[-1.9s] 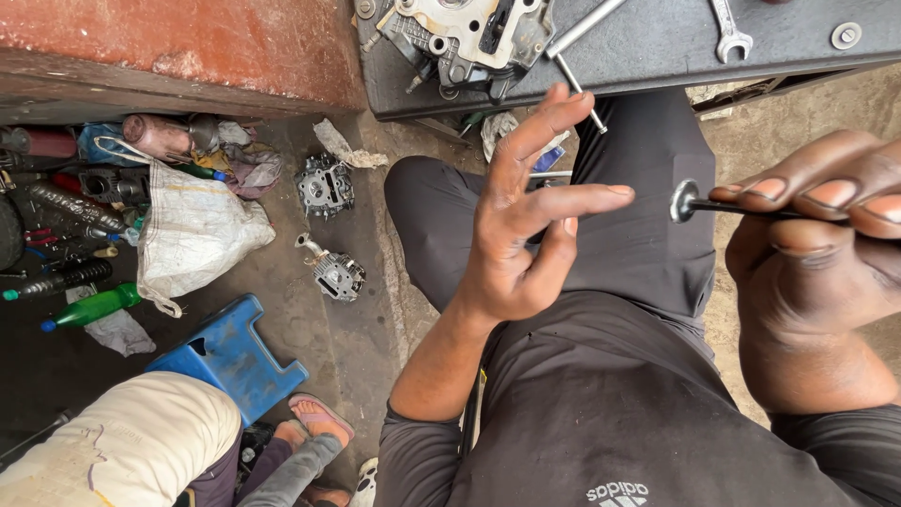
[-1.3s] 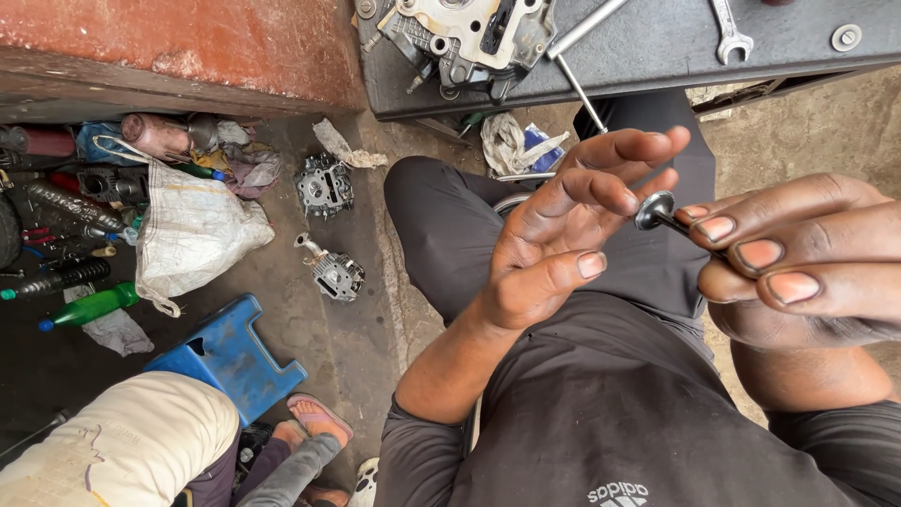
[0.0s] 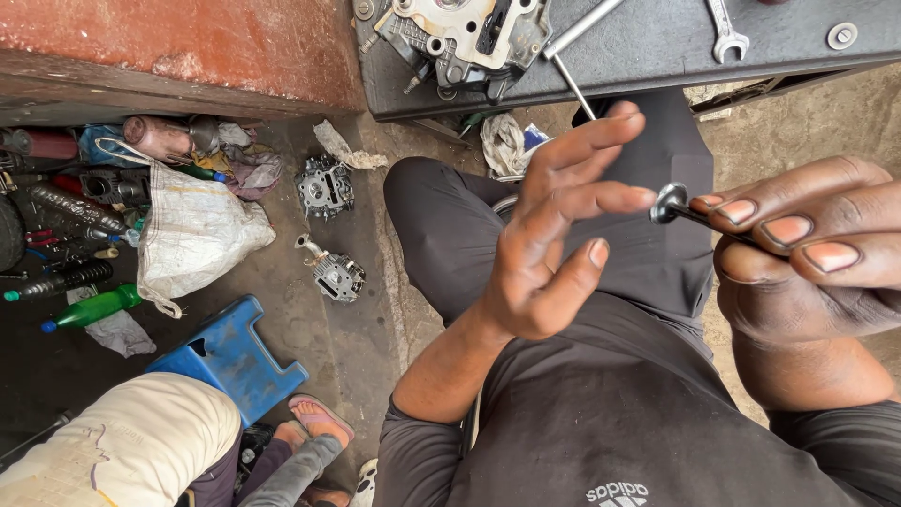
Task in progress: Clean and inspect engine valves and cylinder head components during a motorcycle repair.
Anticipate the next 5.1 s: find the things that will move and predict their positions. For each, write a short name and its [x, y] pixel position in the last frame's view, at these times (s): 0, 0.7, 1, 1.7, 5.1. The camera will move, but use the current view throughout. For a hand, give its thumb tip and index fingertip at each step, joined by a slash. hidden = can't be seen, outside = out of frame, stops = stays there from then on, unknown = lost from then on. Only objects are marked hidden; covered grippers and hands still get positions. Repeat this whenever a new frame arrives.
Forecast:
left hand: [591, 249]/[637, 212] [608, 275]/[635, 198] [582, 204]/[644, 198] [637, 249]/[661, 179] [536, 69]/outside
right hand: [735, 254]/[793, 240] [754, 251]/[808, 233] [753, 243]/[804, 225] [788, 228]/[841, 181] outside

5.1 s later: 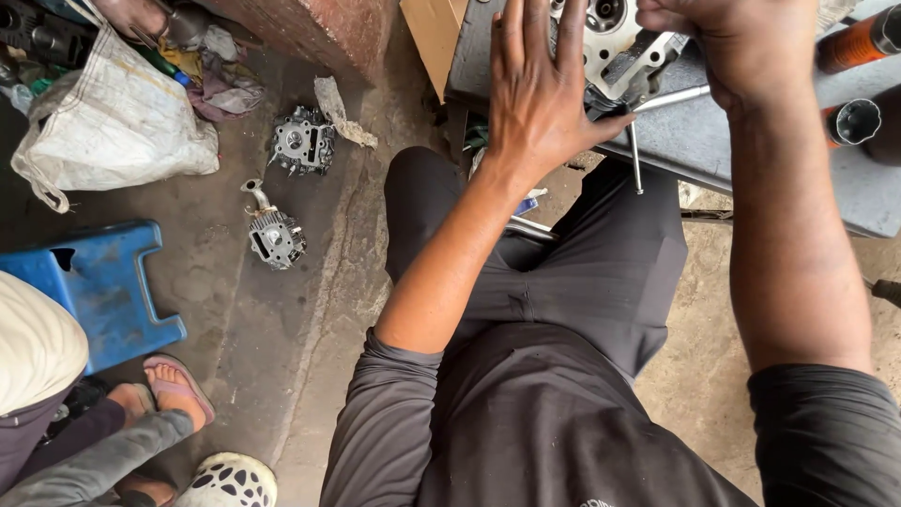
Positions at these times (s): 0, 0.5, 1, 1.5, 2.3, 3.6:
large metal cylinder head: [612, 45] [607, 47] [614, 36] [610, 33] [586, 46] [658, 8]
grey rag: [836, 11] [836, 11] [836, 11] [836, 11] [836, 11] [829, 55]
left hand: [631, 116]/outside [630, 111]/outside [632, 112]/outside [627, 108]/outside [551, 48]/outside [733, 18]/outside

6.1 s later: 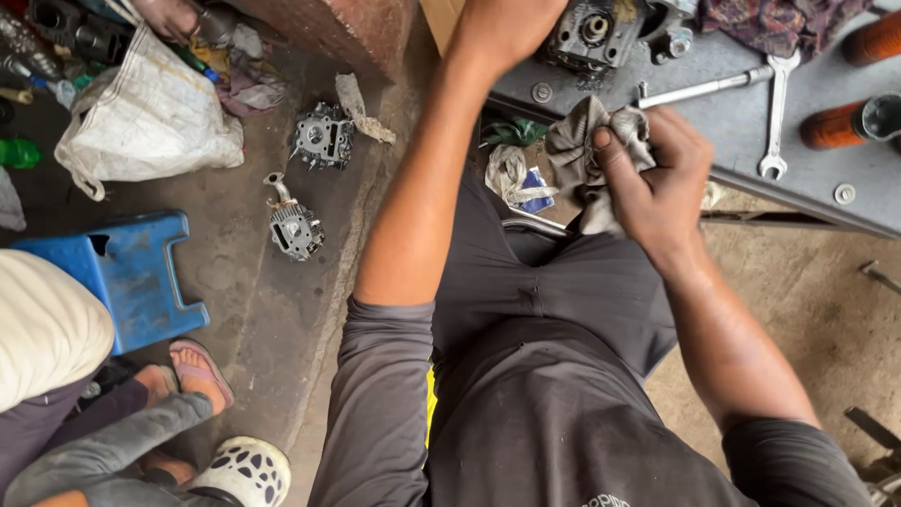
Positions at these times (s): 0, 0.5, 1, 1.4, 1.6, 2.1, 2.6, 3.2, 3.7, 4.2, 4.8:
large metal cylinder head: hidden [596, 28] [593, 20] [596, 14] [600, 11] [600, 13] [601, 10] [607, 11] stops
grey rag: [591, 158] [543, 144] [502, 132] [518, 116] [514, 115] [528, 104] [533, 86] [521, 97] [607, 175] hidden hidden
right hand: [606, 136]/[616, 135] [567, 139]/[573, 129] [618, 62]/outside [620, 62]/outside [621, 68]/outside [619, 66]/outside [628, 73]/outside [630, 69]/outside [600, 171]/[627, 112] [806, 50]/[822, 45] [764, 155]/[788, 124]

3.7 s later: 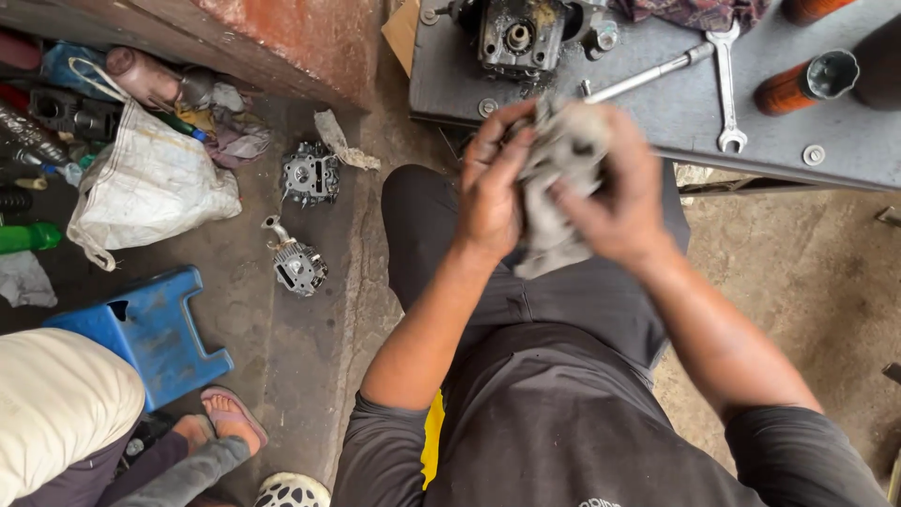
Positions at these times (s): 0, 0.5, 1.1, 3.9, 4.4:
T-handle socket wrench: [636, 80] [636, 80] [656, 77] [509, 124] [509, 118]
left hand: [521, 135]/[530, 106] [590, 126]/[593, 108] [609, 104]/[604, 98] [506, 150]/[518, 139] [497, 141]/[522, 133]
right hand: [554, 176]/[568, 117] [748, 21]/[764, 13] [733, 126]/[751, 92] unknown

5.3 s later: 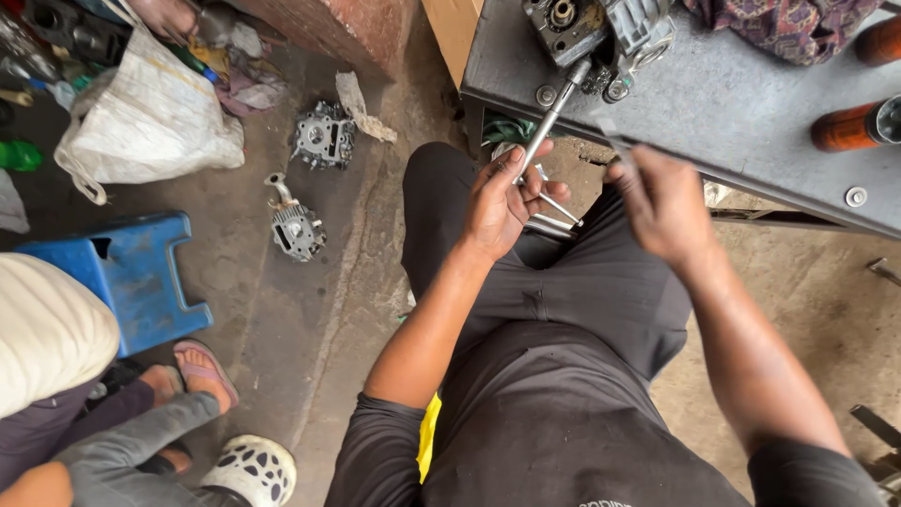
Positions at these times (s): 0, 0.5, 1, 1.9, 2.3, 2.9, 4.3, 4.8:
T-handle socket wrench: [543, 130] [542, 134] [542, 134] [556, 133] [562, 122] [561, 128] [550, 98] [546, 115]
open-end spanner: [619, 148] [589, 113] [592, 107] [596, 106] [606, 97] [600, 103] [794, 93] [794, 93]
left hand: [513, 150]/[548, 145] [511, 151]/[553, 148] [528, 182]/[504, 144] [540, 181]/[510, 183] [557, 153]/[523, 180] [472, 119]/[496, 157] [551, 134]/[540, 112] [530, 142]/[550, 134]
right hand: [621, 157]/[623, 170] [588, 137]/[588, 150] [593, 131]/[596, 144] [607, 123]/[586, 160] [614, 107]/[611, 156] [607, 124]/[593, 165] unknown

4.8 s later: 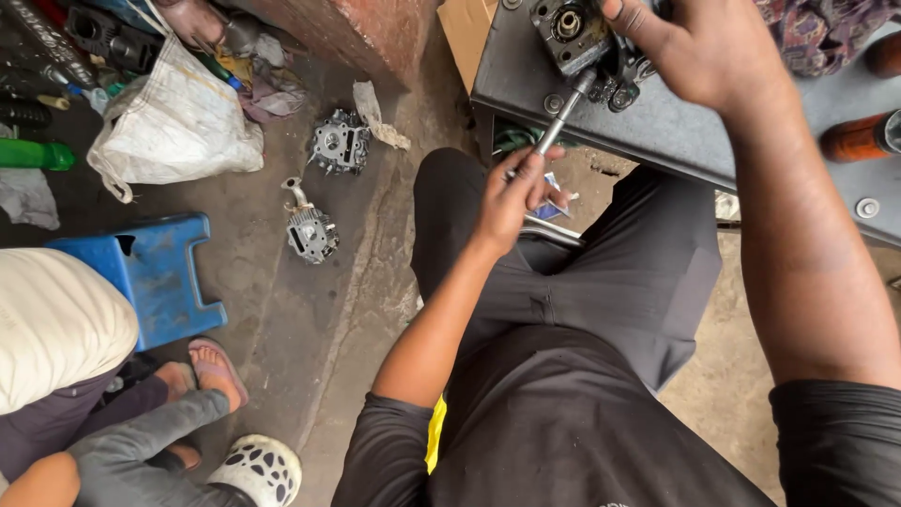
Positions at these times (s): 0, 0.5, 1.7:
large metal cylinder head: hidden [597, 32] [617, 34]
T-handle socket wrench: [553, 130] [560, 103] [574, 124]
left hand: [537, 154]/[557, 147] [593, 140]/[594, 75] [612, 184]/[584, 65]

